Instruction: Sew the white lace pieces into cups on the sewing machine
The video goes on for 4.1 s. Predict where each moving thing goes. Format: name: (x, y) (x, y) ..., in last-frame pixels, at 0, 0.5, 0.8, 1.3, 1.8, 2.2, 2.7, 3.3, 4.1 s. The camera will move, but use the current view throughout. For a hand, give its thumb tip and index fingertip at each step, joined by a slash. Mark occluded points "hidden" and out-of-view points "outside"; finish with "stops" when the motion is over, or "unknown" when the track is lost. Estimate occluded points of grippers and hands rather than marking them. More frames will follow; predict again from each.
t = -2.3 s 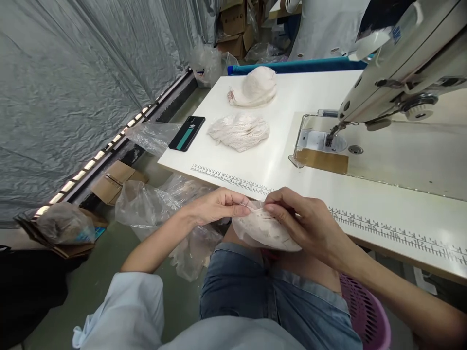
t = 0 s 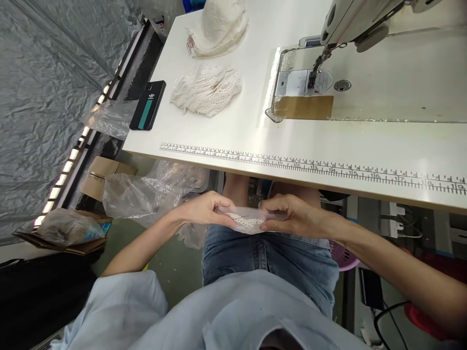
white lace and mesh cup piece: (247, 221) (247, 224) (243, 223) (242, 216) (234, 227) (234, 222) (231, 217) (239, 217) (237, 216)
left hand: (238, 227)/(240, 221) (244, 230)/(245, 226) (239, 228)/(238, 224) (233, 224)/(235, 219) (224, 233)/(231, 226) (215, 226)/(219, 223) (218, 220)/(221, 214) (219, 223)/(218, 221) (215, 224)/(214, 223)
right hand: (259, 226)/(271, 229) (272, 232)/(264, 209) (254, 232)/(245, 210) (256, 221)/(262, 224) (248, 246)/(234, 222) (273, 242)/(257, 224) (256, 221)/(254, 214) (263, 218)/(256, 216) (261, 215)/(260, 212)

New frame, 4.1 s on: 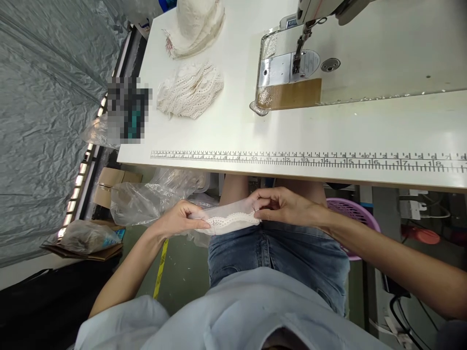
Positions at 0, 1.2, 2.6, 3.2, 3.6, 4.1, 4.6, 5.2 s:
white lace and mesh cup piece: (231, 218) (245, 226) (243, 225) (241, 221) stops
left hand: (210, 228)/(210, 227) (247, 229)/(248, 220) (245, 218)/(243, 217) (243, 213)/(242, 213) (243, 213)/(242, 212) (242, 212)/(242, 212) (241, 213)/(242, 213) (239, 211)/(239, 210)
right hand: (254, 215)/(254, 212) (253, 226)/(249, 218) (252, 217)/(256, 221) (257, 215)/(253, 220) (251, 216)/(251, 211) (249, 214)/(251, 214) (247, 215)/(248, 217) (250, 218)/(249, 222)

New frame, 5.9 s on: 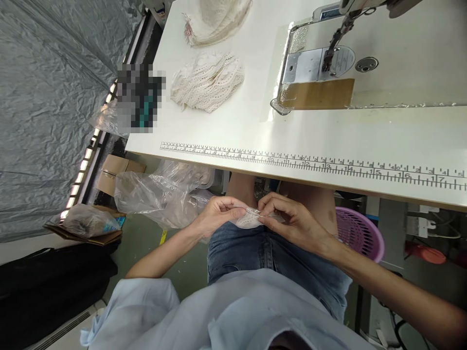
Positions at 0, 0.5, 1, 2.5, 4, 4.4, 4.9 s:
white lace and mesh cup piece: (248, 219) (257, 217) (249, 196) (302, 231) (312, 226) (316, 233) (317, 221)
left hand: (248, 211)/(248, 209) (247, 205)/(246, 204) (258, 192)/(261, 194) (310, 230)/(303, 229) (323, 229)/(313, 227) (322, 222)/(315, 225) (316, 221)/(305, 220)
right hand: (261, 217)/(264, 222) (281, 214)/(284, 218) (298, 226)/(296, 191) (332, 231)/(323, 219) (349, 221)/(343, 219) (329, 248)/(334, 234) (339, 219)/(329, 215)

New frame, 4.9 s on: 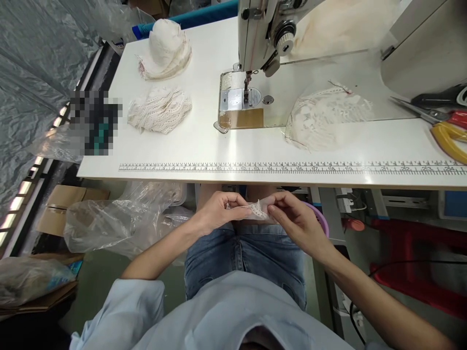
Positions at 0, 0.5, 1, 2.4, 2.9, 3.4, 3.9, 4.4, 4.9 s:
white lace and mesh cup piece: (257, 212) (250, 225) (260, 223) (240, 213) (208, 120) (218, 117) stops
left hand: (255, 212)/(250, 213) (264, 217)/(257, 219) (261, 219)/(254, 221) (239, 210)/(238, 207) (233, 93)/(225, 99) (242, 96)/(238, 101) (243, 96)/(237, 100) (244, 95)/(231, 98) (242, 93)/(228, 96)
right hand: (270, 207)/(265, 206) (266, 215)/(260, 211) (318, 214)/(309, 218) (243, 203)/(250, 205) (245, 107)/(255, 122) (264, 107)/(249, 113) (255, 122)/(251, 114) (267, 102)/(256, 109) (264, 109)/(256, 115)

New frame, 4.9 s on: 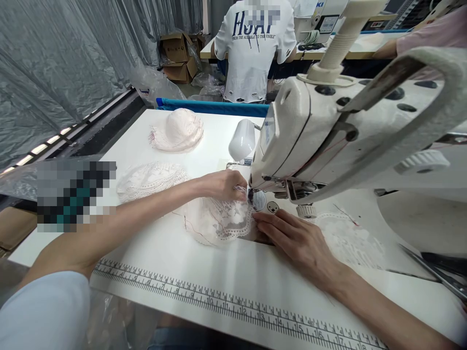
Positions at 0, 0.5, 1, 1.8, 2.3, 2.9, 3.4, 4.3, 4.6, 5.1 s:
white lace and mesh cup piece: (219, 219) (234, 224) (234, 223) (237, 221) (236, 221) (233, 222) (228, 221) (221, 221) (214, 221) (217, 222)
left hand: (246, 198)/(231, 196) (240, 214)/(243, 215) (242, 214)/(245, 209) (247, 215)/(243, 200) (247, 217)/(243, 198) (242, 219)/(244, 199) (243, 224)/(240, 188) (236, 228)/(242, 190) (239, 195)/(237, 185) (233, 191)/(229, 192)
right hand: (269, 227)/(259, 227) (260, 241)/(255, 235) (269, 231)/(257, 227) (276, 222)/(261, 218) (277, 224)/(262, 224) (273, 226)/(260, 223) (265, 227)/(257, 219) (258, 239)/(251, 226) (253, 244)/(247, 231) (256, 242)/(249, 232)

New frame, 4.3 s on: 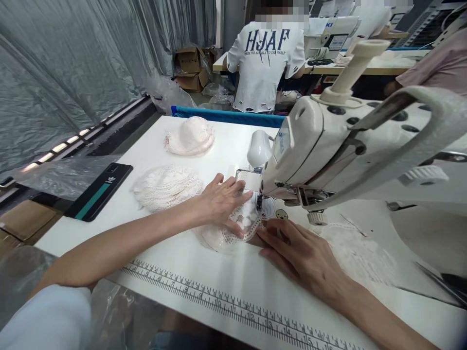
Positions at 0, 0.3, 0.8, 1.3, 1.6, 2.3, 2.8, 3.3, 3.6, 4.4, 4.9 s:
white lace and mesh cup piece: (230, 225) (223, 224) (225, 225) (225, 225) (225, 224) (228, 228) (229, 228) (228, 227) (228, 227) (227, 227) (239, 227)
left hand: (244, 232)/(251, 195) (248, 200)/(246, 191) (242, 196)/(238, 197) (241, 196)/(239, 197) (241, 196)/(241, 193) (251, 207)/(253, 195) (252, 201)/(249, 206) (252, 201)/(248, 204) (251, 201)/(247, 204) (253, 202)/(247, 203) (250, 212)/(252, 213)
right hand: (266, 245)/(259, 231) (262, 249)/(256, 236) (265, 247)/(257, 236) (266, 244)/(257, 235) (266, 244)/(257, 235) (267, 244)/(256, 234) (272, 242)/(263, 235) stops

